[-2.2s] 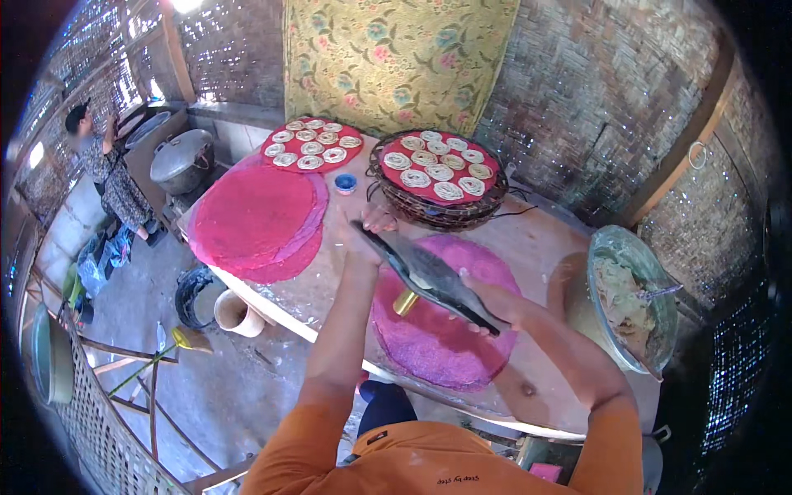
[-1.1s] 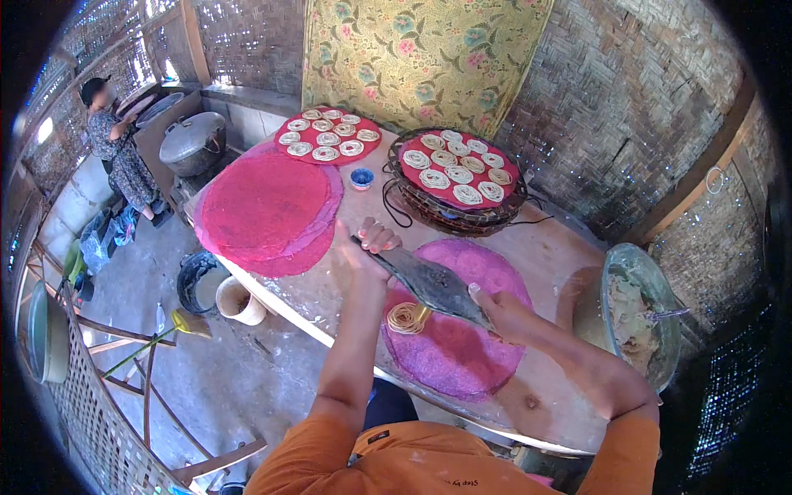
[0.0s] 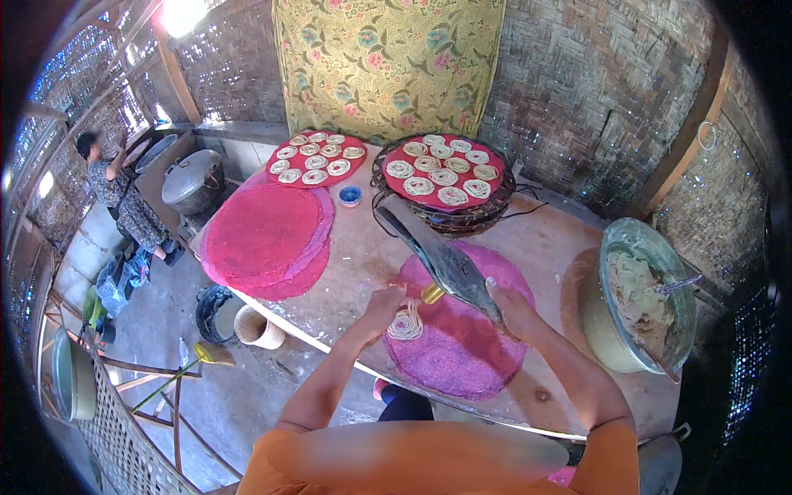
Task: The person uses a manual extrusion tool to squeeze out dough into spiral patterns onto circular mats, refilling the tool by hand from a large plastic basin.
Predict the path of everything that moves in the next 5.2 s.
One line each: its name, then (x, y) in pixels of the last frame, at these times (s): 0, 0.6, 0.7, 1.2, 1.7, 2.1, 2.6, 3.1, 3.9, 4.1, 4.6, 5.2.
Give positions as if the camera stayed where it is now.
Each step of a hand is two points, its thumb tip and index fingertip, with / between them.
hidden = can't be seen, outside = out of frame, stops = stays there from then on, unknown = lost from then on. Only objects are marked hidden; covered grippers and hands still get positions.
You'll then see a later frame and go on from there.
brass extruder barrel with dark crossbar: (439, 285) (441, 300) (457, 309) (513, 339) (491, 263) (469, 151) (413, 153) (409, 149) (537, 256) (568, 269) (537, 249) (512, 247)
white plunger with wooden crossbar: (457, 271) (465, 277) (436, 319) (550, 326) (655, 317) (580, 211) (477, 217) (464, 230) (464, 211) (495, 224) (428, 259) (408, 253)
wooden dough spatula: (655, 360) (655, 360) (655, 360) (655, 360) (655, 360) (655, 360) (662, 328) (650, 340) (662, 322) (659, 305) (613, 291) (611, 288)
left hand: (402, 287)/(412, 293) (421, 323)/(410, 278) (443, 342)/(443, 313) (510, 372)/(522, 358) (493, 288)/(502, 273) (491, 165)/(498, 140) (436, 175)/(430, 149) (444, 166)/(426, 148) (548, 259)/(551, 237) (569, 254)/(572, 239) (542, 293)/(544, 245) (525, 260)/(517, 233)
right hand: (490, 280)/(491, 318) (520, 302)/(515, 331) (498, 340)/(508, 336) (545, 346)/(543, 296) (701, 242)/(697, 241) (632, 291)/(631, 285) (666, 348)/(662, 343) (655, 352)/(648, 341) (689, 348)/(681, 341) (692, 330)/(684, 317) (626, 329)/(623, 302) (628, 323)/(625, 300)

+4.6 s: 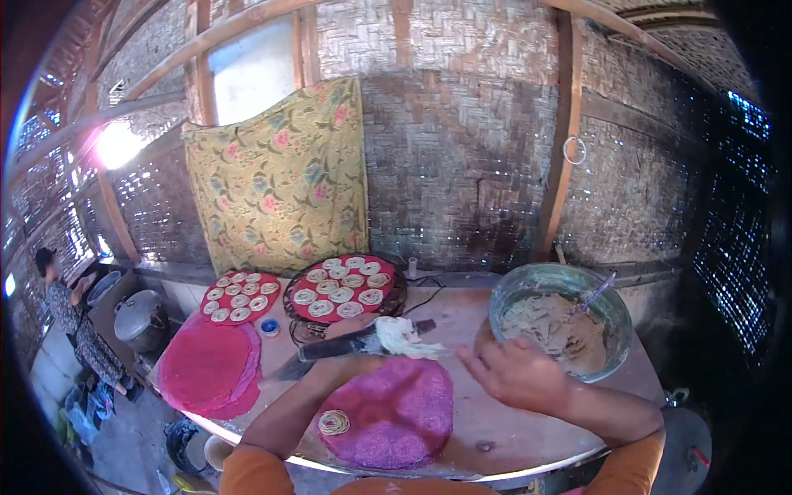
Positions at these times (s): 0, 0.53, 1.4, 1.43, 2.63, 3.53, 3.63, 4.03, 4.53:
brass extruder barrel with dark crossbar: (377, 339) (358, 344) (351, 346) (360, 347) (377, 311) (303, 359) (330, 388) (346, 420) (337, 407)
white plunger with wooden crossbar: (292, 369) (279, 367) (280, 368) (283, 368) (298, 357) (440, 354) (429, 345) (367, 389) (354, 364)
wooden dough spatula: (439, 350) (421, 352) (427, 342) (428, 346) (390, 360) (566, 375) stops
left hand: (394, 370)/(385, 334) (371, 350)/(359, 332) (380, 342)/(361, 324) (385, 349)/(367, 331) (375, 310)/(367, 289) (323, 360)/(316, 344) (340, 392)/(336, 372) (368, 436)/(371, 420) (250, 323)/(275, 292)
right hand: (484, 371)/(467, 353) (474, 368)/(459, 352) (479, 355)/(471, 339) (473, 358)/(465, 344) (439, 394)/(426, 380) (465, 362)/(433, 391) (450, 363)/(424, 372) (389, 416)/(386, 369) (433, 357)/(404, 416)

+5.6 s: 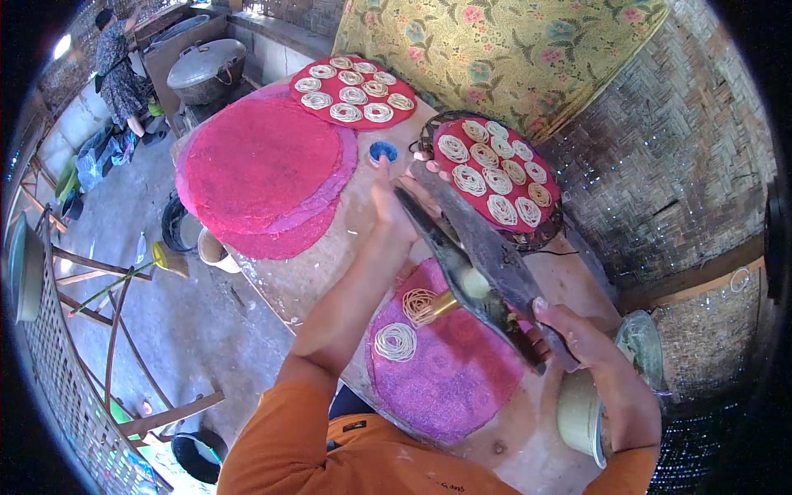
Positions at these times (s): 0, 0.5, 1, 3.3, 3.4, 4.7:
brass extruder barrel with dark crossbar: (460, 290) (453, 293) (466, 266) (528, 275) (525, 273) (482, 312)
white plunger with wooden crossbar: (497, 264) (488, 272) (496, 247) (547, 264) (545, 263) (503, 296)
left hand: (380, 152)/(419, 155) (380, 163)/(411, 172) (401, 139)/(427, 152) (481, 157)/(489, 177) (480, 155)/(488, 175) (426, 182)/(438, 203)
right hand: (537, 296)/(517, 333) (524, 311)/(509, 340) (533, 276)/(511, 308) (575, 292)/(567, 323) (573, 292)/(565, 324) (539, 319)/(530, 358)

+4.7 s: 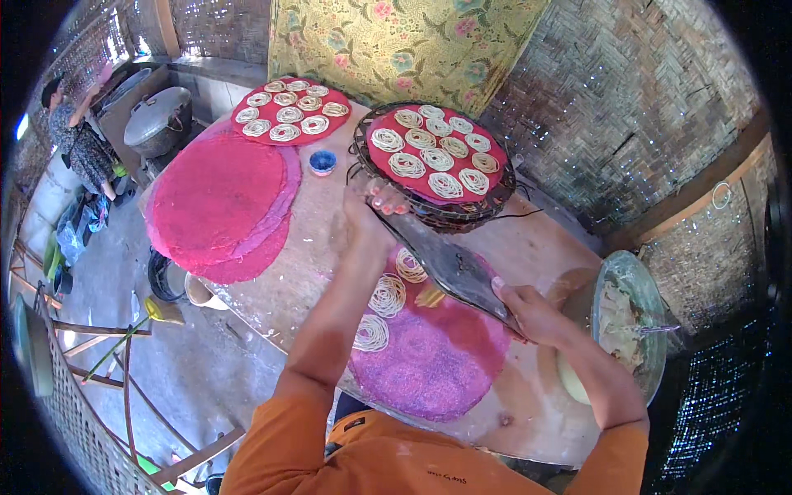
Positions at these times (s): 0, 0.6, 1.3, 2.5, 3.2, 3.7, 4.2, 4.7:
brass extruder barrel with dark crossbar: (438, 286) (451, 300) (450, 296) hidden (511, 346) (444, 288) (446, 201) (318, 133)
white plunger with wooden crossbar: (455, 266) (464, 277) (460, 276) (447, 361) outside (643, 366) (531, 280) (351, 249)
wooden dough spatula: hidden hidden (620, 405) (620, 405) (620, 405) (620, 405) (610, 392) (637, 366)
left hand: (359, 177)/(372, 193) (367, 193)/(377, 211) (372, 201)/(373, 216) (416, 332)/(412, 309) (485, 407)/(508, 390) (462, 313)/(469, 289) (478, 232)/(470, 178) (321, 158)/(317, 158)
right hand: (498, 280)/(502, 321) (505, 293)/(515, 326) (485, 298)/(454, 311) (527, 387)/(530, 337) (498, 492)/outside (717, 344)/(713, 334) (611, 384)/(619, 386) (640, 366)/(637, 360)

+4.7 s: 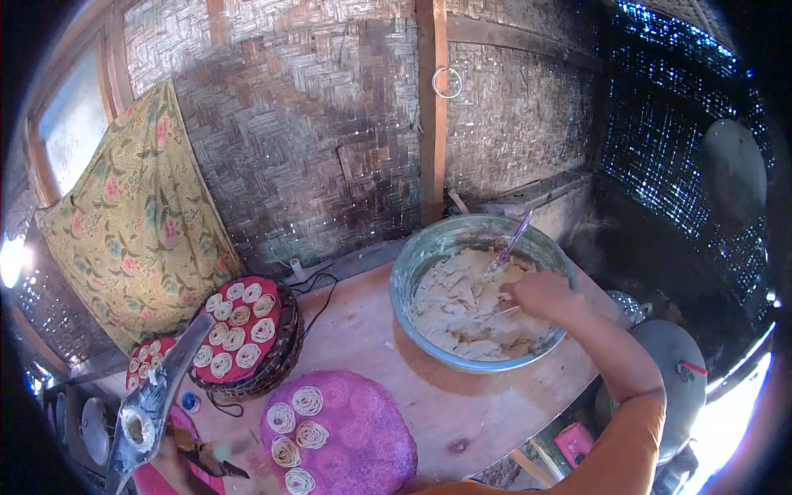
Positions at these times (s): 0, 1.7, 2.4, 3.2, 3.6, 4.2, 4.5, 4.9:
brass extruder barrel with dark crossbar: (142, 421) (311, 376) (248, 376) (285, 419) (212, 392) (252, 401) (306, 427) (317, 460)
white plunger with wooden crossbar: (208, 458) (226, 439) (215, 452) (176, 431) (181, 466) (388, 421) (395, 396) (362, 442)
wooden dough spatula: (505, 309) (369, 423) (295, 381) (318, 421) (470, 337) (541, 355) stops
left hand: (152, 432)/(155, 430) (328, 400)/(300, 365) (244, 385)/(230, 369) (279, 406)/(263, 386) (227, 403)/(212, 386) (271, 402)/(262, 387) (327, 428)/(305, 410) (342, 477)/(334, 449)
right hand: (516, 298)/(512, 294) (430, 406)/(395, 397) (359, 409)/(339, 385) (381, 407)/(342, 392) (493, 349)/(499, 337) (421, 412)/(392, 453) (435, 395)/(390, 422) (388, 467)/(358, 408)

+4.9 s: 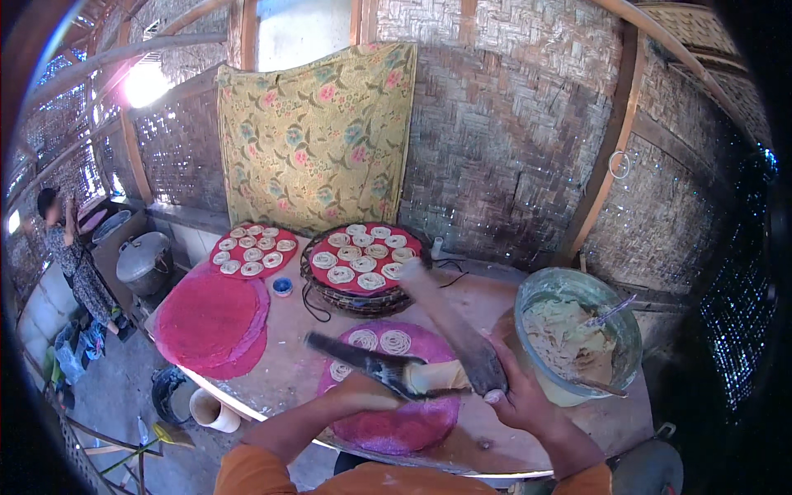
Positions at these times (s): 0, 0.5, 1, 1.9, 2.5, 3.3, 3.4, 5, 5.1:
brass extruder barrel with dark crossbar: (402, 375) (413, 397) (385, 371) (364, 369) (356, 374) (352, 411) (352, 410) (404, 414) (402, 413)
white plunger with wooden crossbar: (476, 363) (469, 380) (409, 347) (384, 347) (370, 356) (362, 387) (362, 386) (415, 394) (413, 393)
left hand: (412, 399)/(421, 375) (413, 423)/(428, 385) (322, 291)/(351, 290) (291, 294)/(309, 298) (288, 304)/(301, 312) (270, 339)/(282, 348) (271, 339)/(282, 348) (320, 338)/(335, 351) (320, 336)/(335, 349)
right hand: (478, 393)/(492, 334) (510, 398)/(462, 428) (451, 354)/(433, 397) (423, 359)/(432, 393) (408, 368)/(412, 396) (404, 394)/(418, 424) (405, 393)/(419, 422) (447, 402)/(467, 430) (447, 400)/(466, 428)

